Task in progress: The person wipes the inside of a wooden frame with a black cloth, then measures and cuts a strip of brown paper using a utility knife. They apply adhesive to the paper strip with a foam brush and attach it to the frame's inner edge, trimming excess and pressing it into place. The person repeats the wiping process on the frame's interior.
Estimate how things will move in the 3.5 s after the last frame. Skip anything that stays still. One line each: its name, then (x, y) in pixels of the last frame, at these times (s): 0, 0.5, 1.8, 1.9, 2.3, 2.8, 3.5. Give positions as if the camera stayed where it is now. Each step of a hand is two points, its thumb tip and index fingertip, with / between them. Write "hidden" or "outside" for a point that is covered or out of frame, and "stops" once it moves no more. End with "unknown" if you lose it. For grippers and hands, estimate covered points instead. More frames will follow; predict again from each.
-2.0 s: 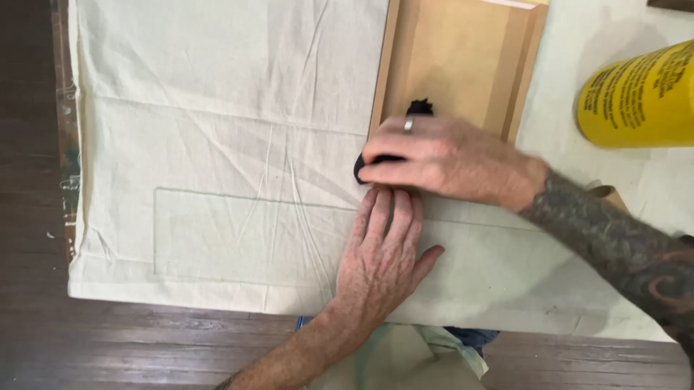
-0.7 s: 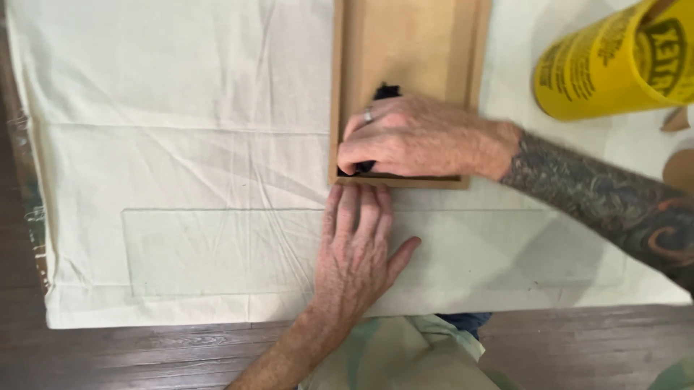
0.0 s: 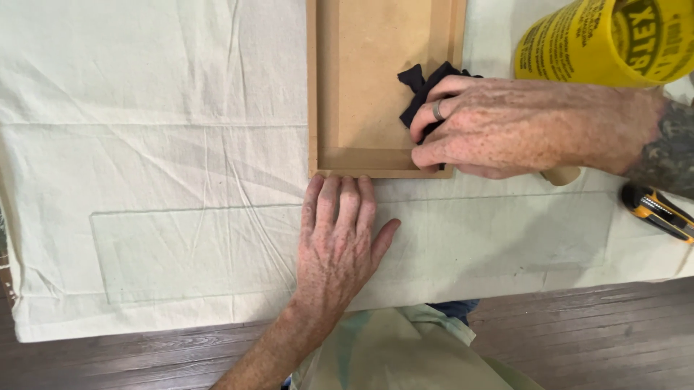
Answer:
black cloth: (429, 92) (426, 67) (423, 106) (429, 91) (439, 90) (461, 96) (467, 114)
right hand: (457, 166)/(450, 170) (454, 121)/(424, 141) (436, 123)/(416, 143) (440, 160)/(406, 159) (459, 157)/(452, 161) (513, 124)/(445, 119) (490, 125)/(450, 110)

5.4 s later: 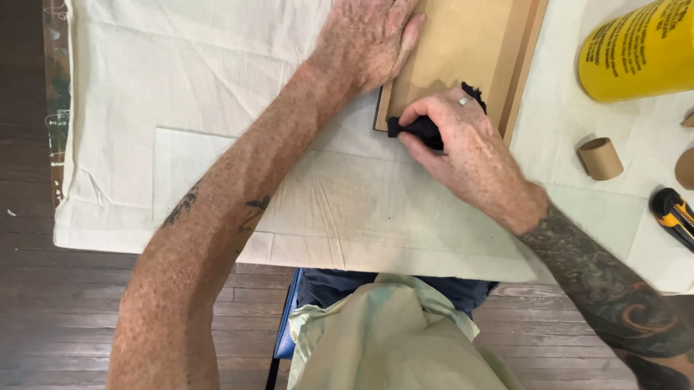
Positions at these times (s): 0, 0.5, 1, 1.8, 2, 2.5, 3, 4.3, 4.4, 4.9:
wooden frame: (464, 46) (464, 46) (464, 46) outside (505, 21) (524, 39) (532, 56) (531, 60) (536, 57) (543, 56)
black cloth: (423, 128) (418, 124) (512, 118) (532, 116) (531, 127) (551, 102) (554, 107) (535, 112) (537, 116) (527, 123)
right hand: (403, 138)/(409, 120) (399, 131)/(405, 118) (484, 157)/(490, 138) (486, 150)/(488, 148) (492, 156)/(491, 159) (499, 120)/(495, 111) (509, 124)/(511, 107) (496, 130)/(502, 116) (512, 126)/(520, 110) (518, 127)/(525, 107)

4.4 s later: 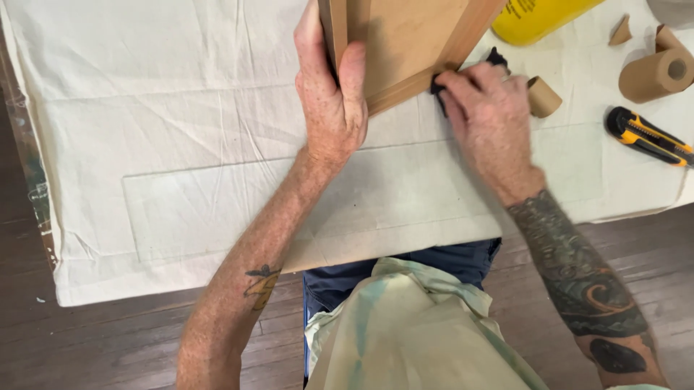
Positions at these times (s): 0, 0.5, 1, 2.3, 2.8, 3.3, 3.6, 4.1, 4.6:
wooden frame: (403, 27) (405, 25) (402, 27) (405, 25) (399, 21) outside outside (419, 3) (421, 0)
black cloth: (461, 78) (455, 87) (422, 103) (416, 102) (412, 106) (408, 105) (398, 101) (436, 101) (430, 97)
left hand: (351, 50)/outside (347, 48)/outside (346, 48)/outside (339, 42)/outside (320, 0)/outside (336, 23)/outside (332, 7)/outside (338, 14)/outside (347, 26)/outside
right hand: (443, 94)/(444, 77) (449, 93)/(448, 74) (366, 143)/(366, 125) (379, 146)/(364, 115) (389, 120)/(387, 98) (368, 112)/(375, 102) (394, 85)/(412, 74) (461, 67)/(480, 66) (457, 60)/(473, 50)

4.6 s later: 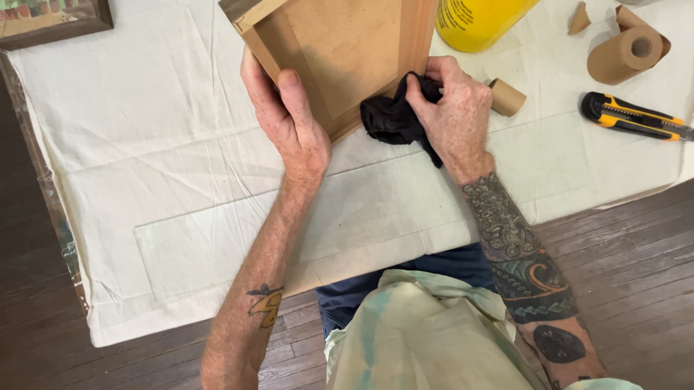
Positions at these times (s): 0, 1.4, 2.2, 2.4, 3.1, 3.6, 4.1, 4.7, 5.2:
wooden frame: (345, 46) (345, 43) (343, 39) (339, 39) (336, 36) (354, 16) (384, 21) (332, 73) (307, 76)
black cloth: (395, 116) (396, 115) (398, 113) (397, 111) (394, 109) (453, 121) stops
left hand: (285, 79)/(259, 34) (288, 78)/(259, 36) (287, 76)/(259, 33) (284, 73)/(258, 29) (281, 70)/(254, 28) (284, 50)/outside (241, 154)/(205, 123) (227, 158)/(196, 104) (211, 110)/(215, 77)
right hand: (413, 78)/(425, 68) (413, 75)/(428, 70) (411, 76)/(409, 64) (409, 72)/(423, 68) (410, 66)/(427, 66) (448, 90)/(486, 24) outside (502, 118)/(502, 68) (415, 136)/(423, 98)

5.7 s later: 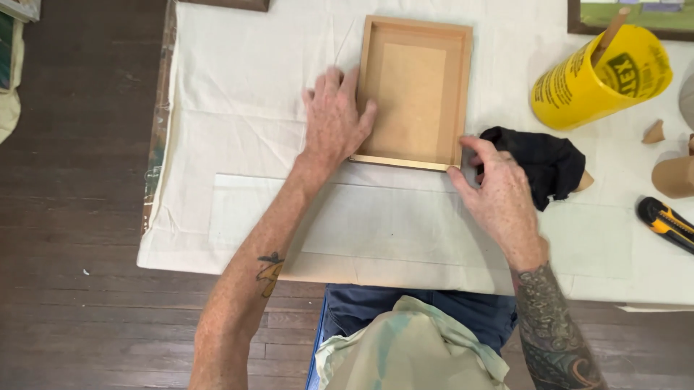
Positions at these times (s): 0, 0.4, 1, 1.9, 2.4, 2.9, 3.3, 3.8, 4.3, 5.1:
black cloth: (537, 163) (505, 156) (424, 44) (445, 30) (476, 86) (465, 71) (508, 69) (492, 110) outside (609, 149)
small roll of brown paper tape: (584, 181) (584, 181) (584, 181) (584, 181) (584, 181) (584, 181) (584, 181) (584, 181) (584, 181) (545, 193)
left hand: (371, 104)/(355, 78) (370, 62)/(370, 15) (377, 65)/(371, 21) (378, 68)/(370, 23) (371, 66)/(365, 17) (367, 66)/(362, 48) (367, 65)/(362, 45) (366, 64)/(363, 24) (448, 86)/(445, 58) (570, 215)/(561, 176)
right hand: (452, 173)/(459, 142) (516, 148)/(512, 135) (414, 58)/(400, 44) (398, 47)/(393, 37) (479, 70)/(456, 55) (455, 60)/(448, 40) (487, 36)/(491, 43) (473, 79)/(460, 79) outside (553, 234)/(615, 178)

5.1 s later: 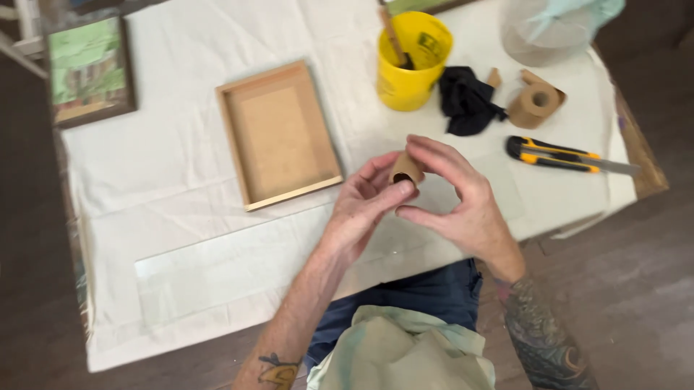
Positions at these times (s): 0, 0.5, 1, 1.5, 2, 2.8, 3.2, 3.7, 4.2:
small roll of brown paper tape: (406, 173) (398, 214) (411, 223) (355, 239) (296, 198) (295, 183) (296, 186) stops
left hand: (409, 188)/(403, 155) (389, 239)/(378, 194) (393, 240)/(390, 218) (312, 263)/(320, 258) (233, 225)/(235, 226) (239, 208)/(233, 198) (239, 209)/(230, 204) (238, 209)/(232, 203) (240, 210)/(232, 210)
right hand: (394, 211)/(409, 148) (365, 232)/(388, 193) (375, 240)/(414, 208) (346, 271)/(353, 231) (291, 227)/(278, 180) (274, 207)/(270, 171) (274, 209)/(270, 172) (276, 208)/(272, 172) (283, 206)/(271, 170)

